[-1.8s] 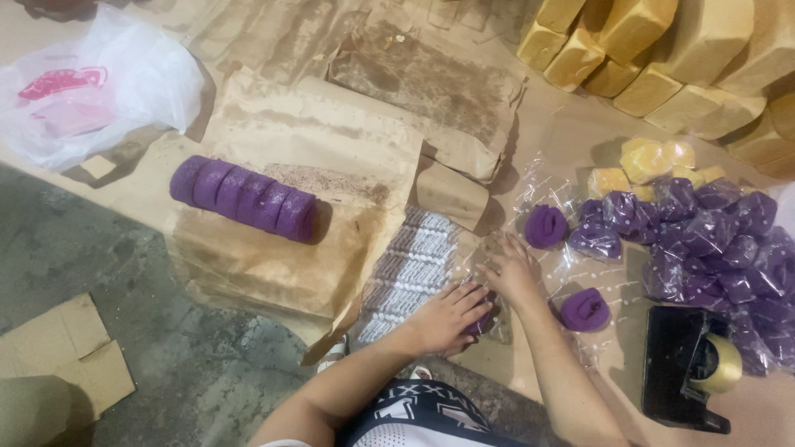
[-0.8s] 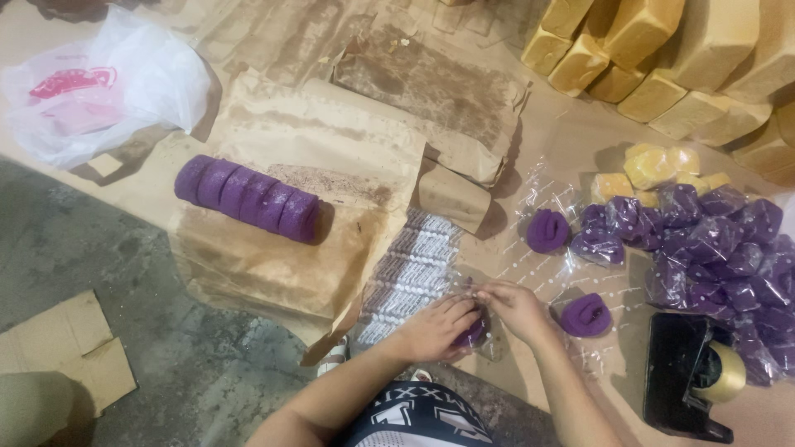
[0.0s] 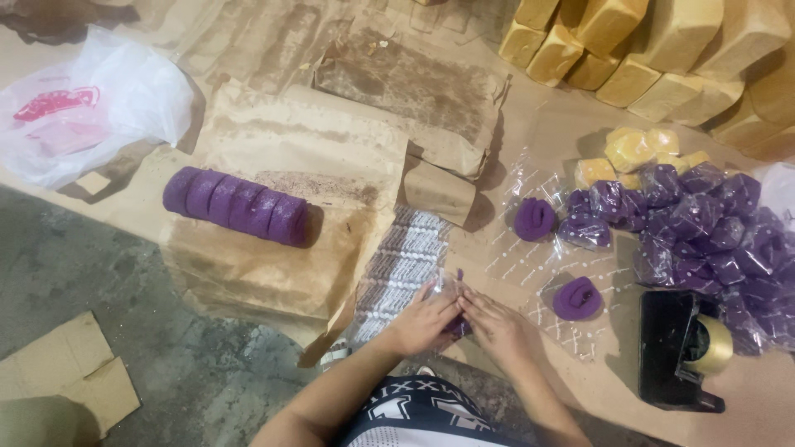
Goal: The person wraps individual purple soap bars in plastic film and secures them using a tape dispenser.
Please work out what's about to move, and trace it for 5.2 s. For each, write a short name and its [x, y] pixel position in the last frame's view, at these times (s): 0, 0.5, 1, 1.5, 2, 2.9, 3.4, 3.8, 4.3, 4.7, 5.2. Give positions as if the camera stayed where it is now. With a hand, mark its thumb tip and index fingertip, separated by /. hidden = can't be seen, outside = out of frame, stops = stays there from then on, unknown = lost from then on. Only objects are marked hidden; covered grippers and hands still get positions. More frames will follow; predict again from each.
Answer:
purple soap roll with clear film: [455, 318] [456, 314] [458, 306] [471, 305] [471, 303] [471, 303] [466, 305] [463, 304] [467, 301] [462, 302] [449, 287]
left hand: [451, 339]/[463, 300] [442, 332]/[461, 298] [444, 322]/[458, 297] [457, 320]/[465, 301] [455, 323]/[468, 300] [455, 324]/[466, 299] [453, 328]/[460, 304] [436, 324]/[464, 296] [453, 325]/[465, 297] [453, 314]/[457, 291] [436, 290]/[423, 262]
right hand: [468, 318]/[462, 299] [471, 326]/[463, 300] [467, 338]/[457, 314] [600, 352]/[602, 340] [720, 386]/[718, 391] [696, 379]/[691, 378] [603, 391]/[596, 398] [468, 315]/[468, 302] [467, 320]/[484, 291] [468, 330]/[479, 291] [453, 306]/[479, 268]

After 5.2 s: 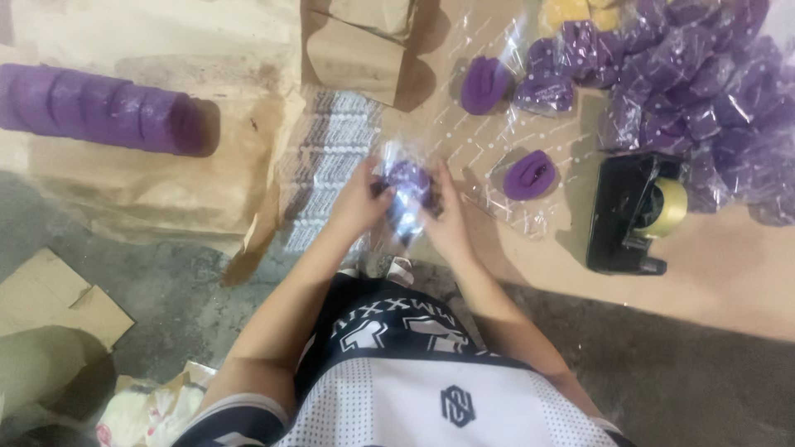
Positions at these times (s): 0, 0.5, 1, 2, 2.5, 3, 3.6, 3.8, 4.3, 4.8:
purple soap roll with clear film: [407, 186] [416, 188] [419, 194] [409, 190] [405, 189] [417, 202] [426, 206] [434, 210] [412, 206] [419, 197]
left hand: [392, 191]/[376, 159] [405, 204]/[409, 152] [407, 205]/[397, 175] [402, 194]/[405, 183] [388, 185]/[393, 176] [405, 187]/[409, 177] [410, 197]/[414, 185] [420, 202]/[425, 192] [399, 202]/[403, 188] [405, 208]/[407, 187]
right hand: [412, 207]/[441, 160] [428, 213]/[411, 168] [434, 212]/[446, 186] [421, 193]/[424, 186] [418, 184]/[409, 177] [430, 184]/[421, 175] [668, 246]/[672, 245] [650, 244]/[646, 246] [616, 259]/[608, 270] [471, 213]/[464, 202]

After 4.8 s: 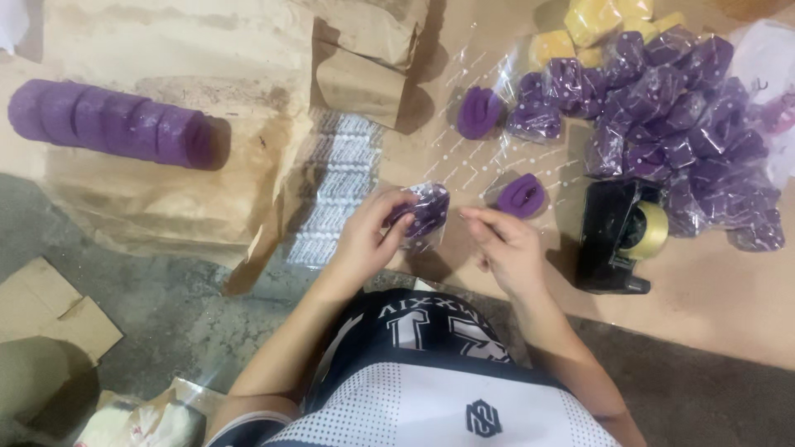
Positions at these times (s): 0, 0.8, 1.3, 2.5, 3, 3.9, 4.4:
purple soap roll with clear film: [424, 209] [421, 212] [368, 208] [404, 226] [428, 235] [414, 214] [420, 217]
left hand: [410, 218]/[412, 198] [406, 222]/[414, 194] [350, 204]/[360, 190] [401, 242]/[397, 211] [415, 242]/[426, 219] [403, 227]/[408, 205] [405, 231]/[411, 208]
right hand: [474, 225]/[467, 214] [425, 217]/[442, 172] [428, 212]/[429, 204] [426, 258]/[429, 199] [464, 253]/[456, 242] [419, 234]/[426, 199] [442, 234]/[442, 212]

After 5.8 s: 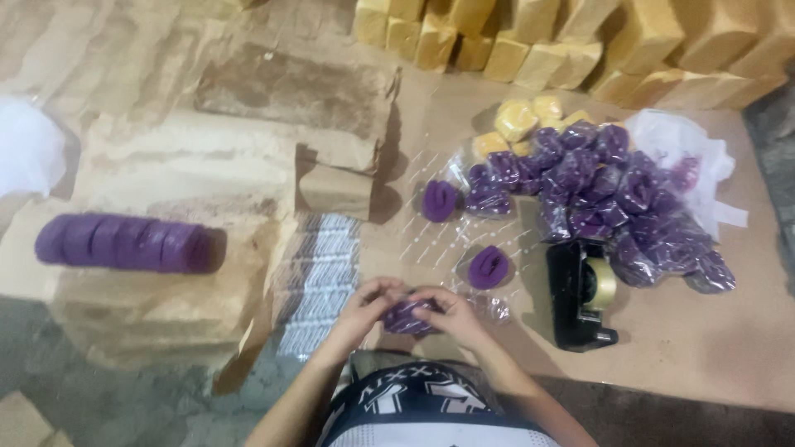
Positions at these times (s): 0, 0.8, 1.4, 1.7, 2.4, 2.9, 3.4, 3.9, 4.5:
purple soap roll with clear film: [409, 317] [402, 293] [429, 280] [430, 278] [421, 287] [452, 295] hidden hidden hidden
purple soap roll with clear film: [488, 268] [488, 268] [488, 268] [488, 268] [488, 268] [488, 268] [488, 268] [474, 266] [418, 299]
left hand: [391, 298]/[398, 289] [393, 301]/[392, 281] [419, 295]/[422, 275] [420, 295]/[428, 276] [412, 300]/[424, 275] [430, 318]/[420, 263] [373, 338]/[368, 309] [433, 310]/[437, 270] [379, 344]/[379, 334]
right hand: [417, 316]/[411, 302] [585, 305]/[587, 305] [527, 336]/[520, 346] [453, 306]/[444, 304] [428, 303]/[440, 261] [460, 296]/[454, 274] [545, 220]/[544, 216] [462, 329]/[473, 314] [437, 344]/[432, 336]

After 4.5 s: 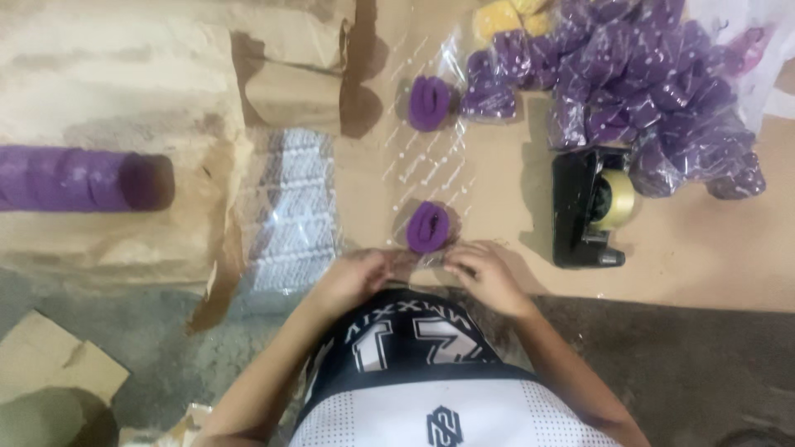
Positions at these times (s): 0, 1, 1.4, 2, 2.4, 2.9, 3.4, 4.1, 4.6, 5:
purple soap roll with clear film: [427, 227] [443, 225] [447, 221] [446, 220] [448, 218] [456, 229] [453, 227] [446, 218] [453, 229] [459, 231]
left hand: [386, 277]/[385, 267] [422, 262]/[450, 235] [427, 256]/[455, 234] [430, 255]/[451, 225] [431, 251]/[448, 226] [440, 247]/[450, 224] [452, 253]/[449, 239] [426, 253]/[448, 220] [436, 257]/[456, 234] [444, 271]/[464, 245]
right hand: [449, 272]/[444, 265] [473, 214]/[478, 194] [452, 188]/[456, 161] [466, 189]/[467, 182] [462, 197]/[454, 186] [473, 260]/[469, 242] [625, 232]/[605, 229] [453, 238]/[453, 223] [458, 256]/[484, 216] [470, 258]/[497, 215]

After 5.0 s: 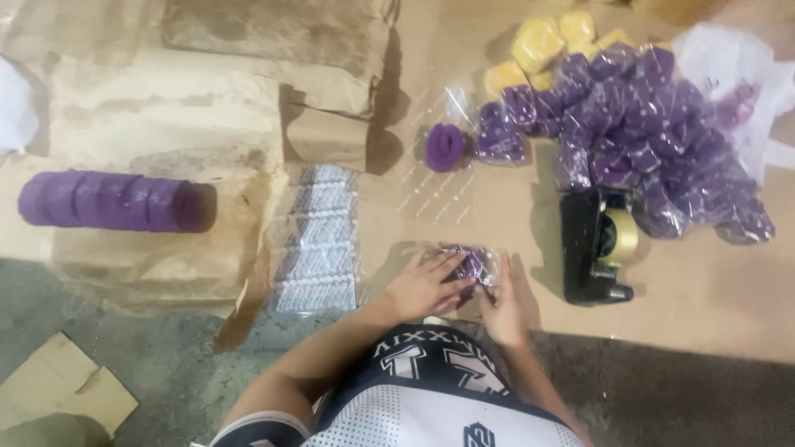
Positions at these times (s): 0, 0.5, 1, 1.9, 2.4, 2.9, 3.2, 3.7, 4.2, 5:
purple soap roll with clear film: [467, 266] [460, 275] [456, 259] [409, 251] [399, 255] [394, 256] [393, 260] [393, 258] stops
left hand: [454, 300]/[472, 275] [457, 276]/[446, 240] [441, 262]/[422, 229] [397, 270]/[391, 252] [396, 269]/[397, 256] [384, 256]/[383, 245] [381, 257]/[385, 250] [385, 271]/[391, 252] [381, 278]/[398, 258] [389, 273]/[395, 260]
right hand: [478, 291]/[503, 251] [466, 284]/[494, 249] [460, 266]/[481, 236] [426, 267]/[428, 248] [415, 260]/[412, 250] [404, 251]/[400, 244] [406, 275]/[397, 255] [589, 254]/[595, 243] [633, 260]/[620, 269] [418, 268]/[411, 254]

